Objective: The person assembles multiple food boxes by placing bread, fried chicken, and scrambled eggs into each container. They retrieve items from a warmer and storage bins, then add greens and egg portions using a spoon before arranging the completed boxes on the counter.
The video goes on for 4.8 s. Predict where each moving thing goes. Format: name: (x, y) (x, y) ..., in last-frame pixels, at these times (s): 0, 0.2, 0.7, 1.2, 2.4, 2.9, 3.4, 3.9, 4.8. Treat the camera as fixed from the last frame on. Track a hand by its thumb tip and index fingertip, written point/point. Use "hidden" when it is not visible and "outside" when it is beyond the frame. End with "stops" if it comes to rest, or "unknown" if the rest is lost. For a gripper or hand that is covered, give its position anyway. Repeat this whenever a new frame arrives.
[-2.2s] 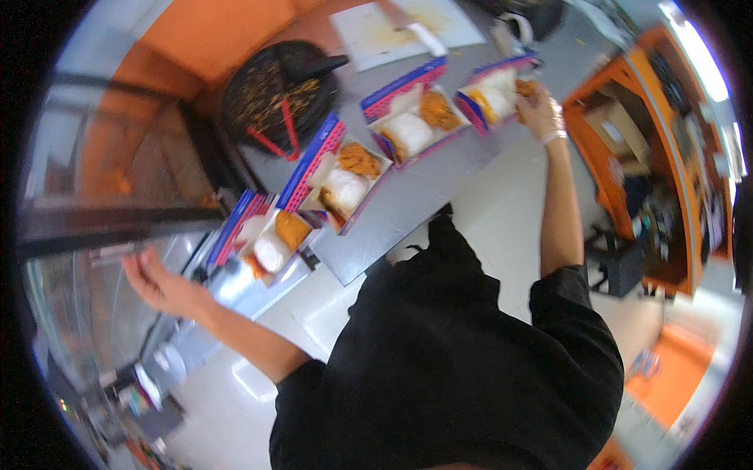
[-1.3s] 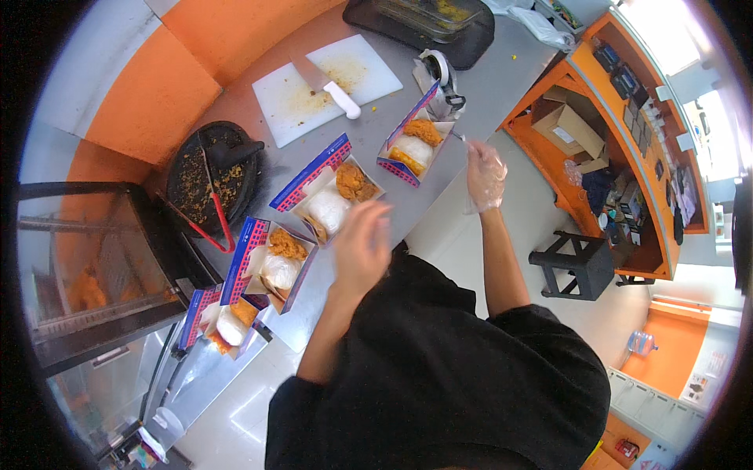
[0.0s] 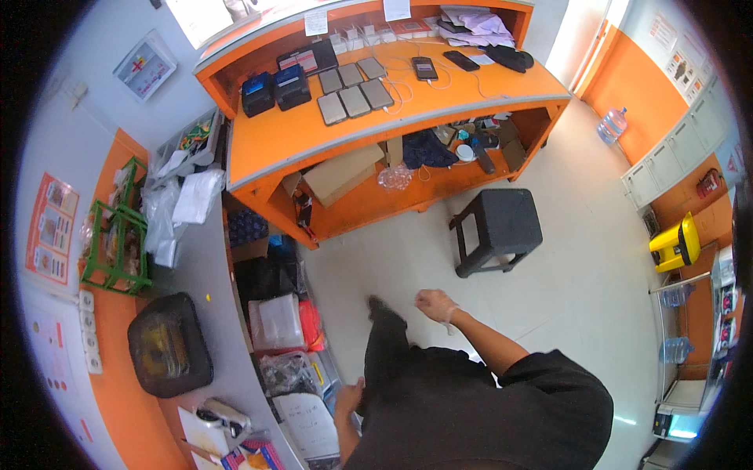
left hand: (360, 377)/(356, 385) (343, 278)/(343, 274) (428, 86)/(420, 77) (428, 85)/(415, 75) (362, 175)/(360, 172) (236, 224)/(241, 224) (152, 242)/(153, 246) (148, 269)/(140, 269) (124, 252)/(120, 253)
right hand: (416, 304)/(419, 302) (460, 288)/(462, 290) (479, 278)/(481, 281) (491, 216)/(489, 220) (322, 181)/(322, 194) (265, 198)/(267, 203) (233, 173)/(238, 175) (236, 172)/(241, 173) (235, 168)/(244, 171)

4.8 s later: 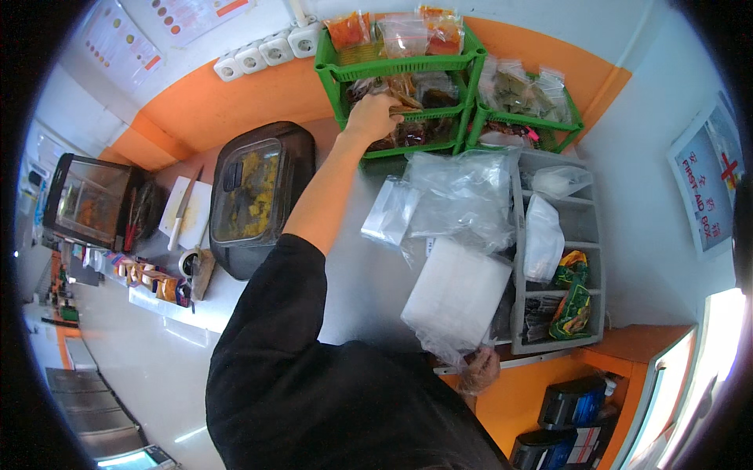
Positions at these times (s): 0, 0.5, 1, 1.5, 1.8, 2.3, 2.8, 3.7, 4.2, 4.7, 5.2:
orange sauce packet: (400, 96) (374, 153) (162, 308) (139, 280) (155, 287) (352, 207) hidden hidden hidden hidden hidden
small bag of green leaves: hidden hidden hidden hidden hidden hidden hidden hidden (506, 90) (547, 77) (272, 292)
small bag of green leaves: hidden hidden hidden hidden hidden hidden hidden hidden hidden (546, 78) (283, 286)
small bag of green leaves: hidden hidden hidden hidden hidden hidden hidden hidden hidden (546, 78) (283, 286)
small bag of green leaves: hidden hidden hidden hidden hidden hidden hidden hidden hidden (546, 78) (282, 287)
left hand: (396, 117)/(396, 105) (356, 161)/(351, 159) (163, 308)/(154, 302) (142, 286)/(137, 281) (156, 290)/(155, 282) (219, 301)/(223, 285) (226, 307)/(227, 293) (325, 234)/(329, 230) (348, 225)/(342, 201) (335, 256)/(332, 240) (274, 300)/(275, 287)
right hand: (487, 349)/(482, 353) (510, 357)/(501, 351) (287, 301)/(287, 300) (250, 309)/(252, 308) (229, 320)/(235, 311) (352, 213)/(360, 218) (335, 146)/(341, 152) (402, 251)/(400, 236) (509, 103)/(508, 84) (560, 85)/(552, 78) (296, 291)/(299, 277)

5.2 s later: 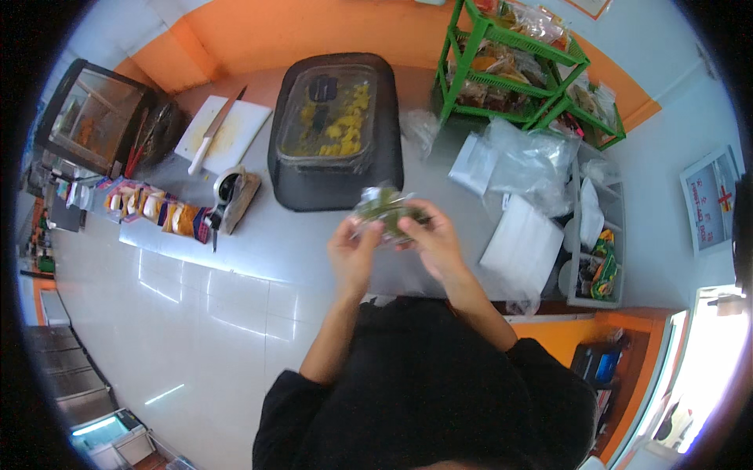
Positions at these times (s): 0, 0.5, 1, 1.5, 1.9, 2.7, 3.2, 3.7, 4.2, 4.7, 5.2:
small bag of green leaves: (388, 213) (226, 291) (161, 285) (153, 210) (159, 201) (151, 197) stops
small bag of green leaves: (386, 213) (231, 303) (167, 292) (141, 246) (129, 241) (127, 229) (146, 205) (144, 204) (129, 198) stops
small bag of green leaves: (386, 213) (229, 304) (166, 291) (140, 247) (128, 242) (126, 230) (117, 220) (115, 219) (112, 223) (150, 224) (188, 218)
small bag of green leaves: (384, 213) (229, 308) (166, 293) (139, 248) (128, 242) (126, 230) (116, 221) (114, 221) (113, 229) (117, 224) (117, 206)
left hand: (375, 226)/(371, 214) (220, 315)/(224, 301) (163, 298)/(165, 289) (133, 249)/(137, 247) (123, 241)/(128, 239) (122, 228)/(126, 227) (112, 217)/(117, 216) (111, 216)/(115, 216) (111, 223)/(115, 223) (115, 213)/(120, 213) (111, 197)/(116, 198)
right hand: (406, 218)/(402, 205) (243, 282)/(240, 276) (166, 289)/(167, 289) (161, 217)/(165, 209) (165, 203)/(170, 197) (137, 216)/(137, 199) (142, 207)/(145, 196) (141, 207)/(143, 203) (110, 225)/(113, 214) (147, 228)/(152, 223) (187, 216)/(190, 214)

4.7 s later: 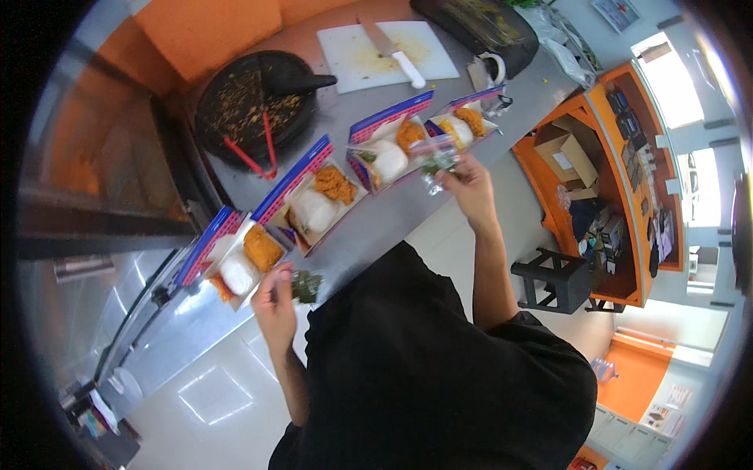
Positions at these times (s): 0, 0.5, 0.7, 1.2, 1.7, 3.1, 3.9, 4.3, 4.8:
small bag of green leaves: (438, 163) (450, 134) (442, 131) hidden hidden hidden hidden hidden hidden
small bag of green leaves: (304, 286) (235, 291) (224, 308) (261, 293) (232, 273) hidden hidden hidden hidden
pink and blue meal box: (239, 261) (239, 261) (239, 261) (239, 261) (240, 256) (235, 257) (235, 265) (268, 248) (268, 248)
pink and blue meal box: (313, 200) (313, 200) (313, 200) (313, 200) (313, 200) (308, 195) (317, 197) (332, 197) (332, 197)
left hand: (283, 274)/(288, 266) (212, 290)/(218, 286) (204, 305)/(207, 302) (242, 293)/(241, 293) (228, 286)/(215, 282) (237, 294)/(230, 291) (243, 302)/(236, 298) (408, 184)/(401, 176) (501, 84)/(477, 80)
right hand: (437, 173)/(439, 161) (447, 133)/(452, 126) (444, 136)/(448, 131) (356, 242)/(341, 215) (228, 269)/(224, 257) (315, 253)/(308, 236) (364, 223)/(360, 214) (519, 102)/(517, 101) (528, 52)/(523, 56)

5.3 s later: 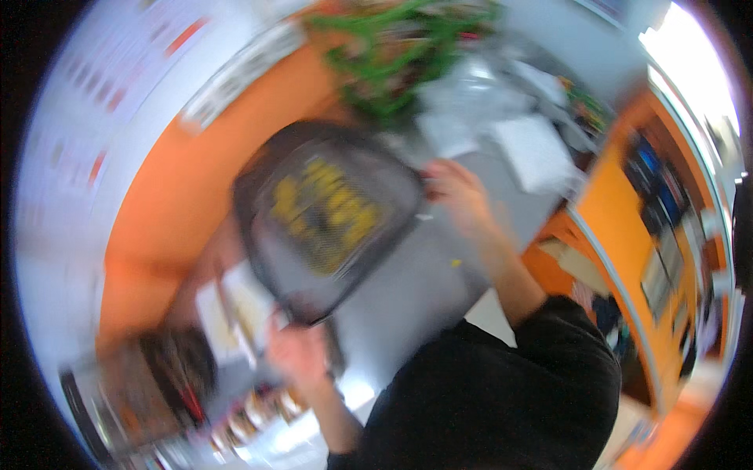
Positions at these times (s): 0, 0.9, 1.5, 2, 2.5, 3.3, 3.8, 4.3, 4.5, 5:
black mesh food cover: (329, 219) (234, 161) stops
grey measuring spoon: hidden (321, 218) (304, 190) (301, 196) (304, 214) (335, 216) (340, 248) (344, 249) (342, 240) (337, 250)
scoop of scrambled egg: hidden hidden hidden hidden hidden hidden (345, 260) (339, 254) (336, 245) (343, 261)
left hand: (274, 321)/(268, 303) (184, 248)/(171, 246) (341, 260)/(309, 251) (341, 261)/(308, 251) (340, 259)/(308, 255) (352, 260)/(323, 250) (352, 260)/(321, 250) (347, 262)/(326, 249) (345, 266)/(323, 250) (344, 269)/(319, 255)
right hand: (438, 168)/(424, 166) (342, 235)/(343, 232) (329, 205)/(328, 197) (326, 209)/(321, 200) (333, 212)/(324, 208) (349, 207)/(346, 206) (355, 243)/(359, 244) (357, 239)/(354, 246) (354, 225)/(353, 231) (357, 247)/(352, 246)

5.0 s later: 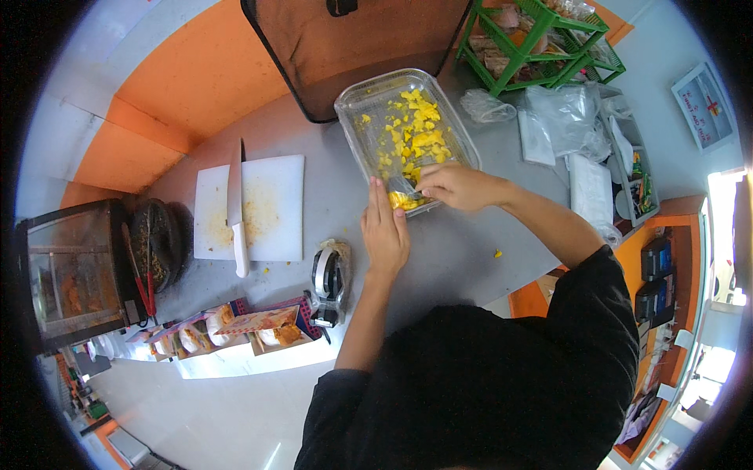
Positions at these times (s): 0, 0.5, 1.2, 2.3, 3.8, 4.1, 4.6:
grey measuring spoon: (402, 187) (410, 193) (409, 184) (311, 326) (270, 322) (268, 317) (270, 313)
scoop of scrambled egg: (402, 201) (399, 195) (399, 184) (308, 316) (279, 325) (274, 319) (274, 319)
left hand: (397, 209)/(378, 182) (392, 200)/(381, 177) (390, 196)/(381, 176) (271, 351)/(256, 351) (260, 333)/(254, 323) (261, 331)/(253, 322) (292, 348)/(282, 343)
right hand: (426, 195)/(419, 191) (428, 192)/(416, 194) (434, 178)/(425, 183) (338, 320)/(331, 320) (300, 336)/(284, 324) (304, 336)/(282, 325) (307, 335)/(283, 324)

